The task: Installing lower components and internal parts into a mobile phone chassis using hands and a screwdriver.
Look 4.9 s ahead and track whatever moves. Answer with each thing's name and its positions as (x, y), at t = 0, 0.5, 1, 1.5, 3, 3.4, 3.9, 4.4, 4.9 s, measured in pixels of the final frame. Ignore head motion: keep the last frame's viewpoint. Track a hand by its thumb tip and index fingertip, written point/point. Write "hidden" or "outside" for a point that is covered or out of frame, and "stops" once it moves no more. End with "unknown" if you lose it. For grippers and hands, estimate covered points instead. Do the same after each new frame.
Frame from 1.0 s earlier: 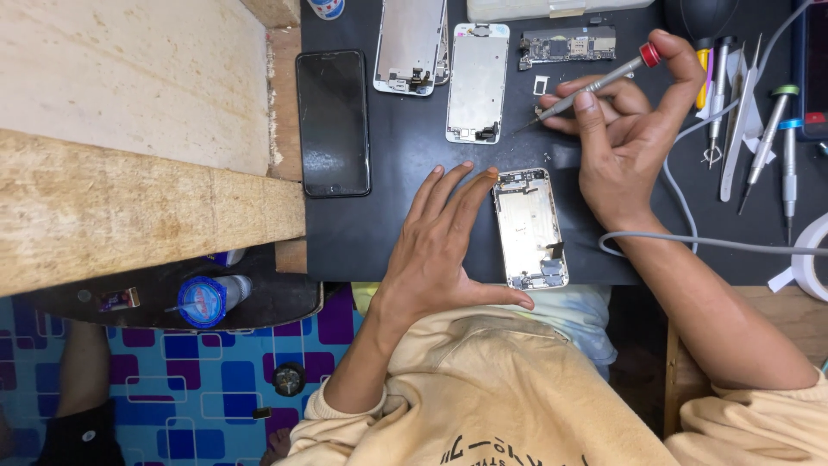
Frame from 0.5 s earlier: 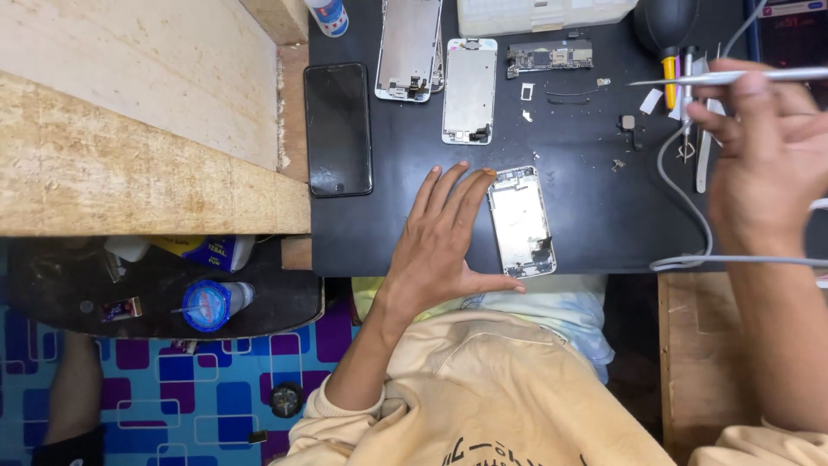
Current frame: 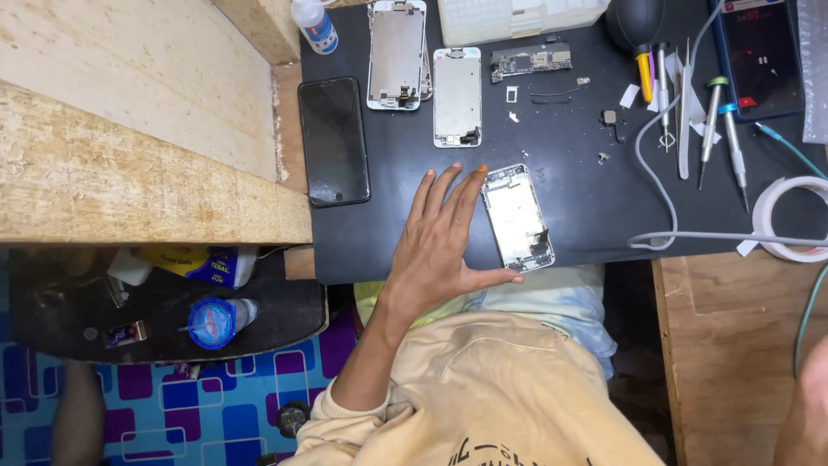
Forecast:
red-capped silver screwdriver: (637, 163) (573, 253) (535, 224) (529, 218) (519, 219) stops
left hand: (525, 280)/(484, 171) (525, 268)/(477, 174) (497, 241)/(461, 178) (468, 212)/(464, 172) (469, 211)/(466, 176) (468, 211)/(467, 180) stops
right hand: outside (568, 261)/(599, 273) (526, 222)/(534, 223) (522, 218)/(530, 223) (515, 220)/(516, 218) (513, 219)/(520, 214) (512, 218)/(519, 212) stops

